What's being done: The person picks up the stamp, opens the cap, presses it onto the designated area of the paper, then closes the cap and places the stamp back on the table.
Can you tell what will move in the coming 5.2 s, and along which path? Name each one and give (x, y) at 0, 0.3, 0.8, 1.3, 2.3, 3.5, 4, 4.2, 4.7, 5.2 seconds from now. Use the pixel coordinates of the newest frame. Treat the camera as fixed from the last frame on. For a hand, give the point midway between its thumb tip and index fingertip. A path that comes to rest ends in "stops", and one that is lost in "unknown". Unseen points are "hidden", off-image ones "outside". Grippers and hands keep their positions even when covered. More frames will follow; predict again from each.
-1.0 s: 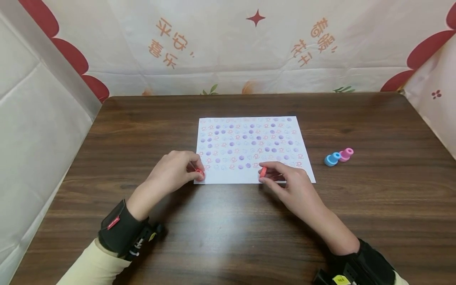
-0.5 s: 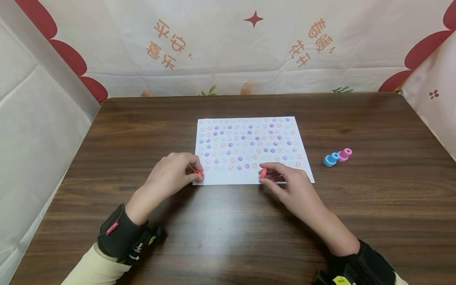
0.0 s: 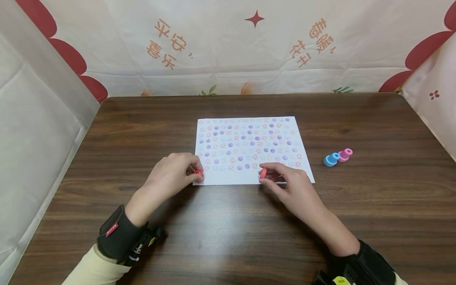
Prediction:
red stamp: (199, 174) (199, 174) (201, 173) (203, 172) (213, 170) (227, 176) (230, 179) (232, 179) (235, 182) (236, 183)
red stamp cap: (263, 173) (263, 173) (263, 173) (263, 173) (261, 173) (258, 176) (255, 179) (253, 180) (250, 182) (248, 183)
left hand: (209, 178) (209, 178) (210, 176) (211, 172) (217, 172) (232, 178) (235, 179) (237, 180) (239, 182) (240, 184)
right hand: (268, 174) (268, 174) (269, 174) (268, 174) (267, 174) (263, 177) (260, 179) (258, 181) (254, 183) (251, 184)

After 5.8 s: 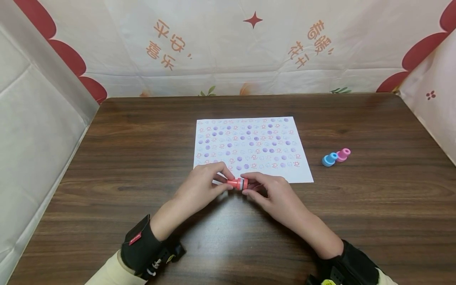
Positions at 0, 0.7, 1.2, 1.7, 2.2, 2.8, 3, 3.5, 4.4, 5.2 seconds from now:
red stamp: (235, 184) (236, 184) (235, 184) (236, 185) (236, 185) (236, 185) (236, 185) (237, 184) (239, 185) (245, 178)
red stamp cap: (245, 184) (245, 184) (245, 184) (243, 185) (243, 185) (243, 185) (244, 185) (244, 184) (247, 185) (254, 179)
left hand: (240, 185) (240, 185) (240, 184) (241, 185) (241, 185) (242, 185) (242, 185) (243, 185) (244, 186) (233, 177)

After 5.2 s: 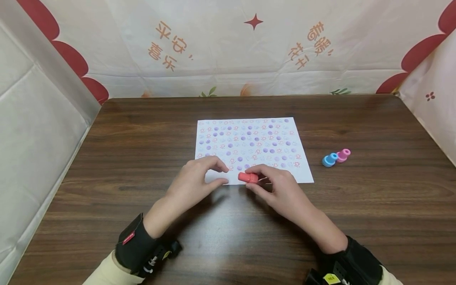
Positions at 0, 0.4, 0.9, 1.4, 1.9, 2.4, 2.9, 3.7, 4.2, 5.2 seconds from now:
red stamp: (246, 177) (253, 169) (267, 156) (289, 147) (320, 140) (340, 130) (351, 127) (357, 141) (351, 147) (351, 147)
red stamp cap: (254, 179) (261, 170) (275, 159) (296, 151) (317, 143) (336, 133) (348, 130) (350, 143) (346, 149) (346, 150)
left hand: (234, 176) (228, 171) (219, 164) (210, 162) (204, 161) (201, 162) (199, 162) (198, 162) (197, 163) (198, 157)
right hand: (253, 180) (260, 171) (275, 159) (296, 149) (320, 140) (343, 131) (358, 129) (362, 141) (360, 149) (373, 131)

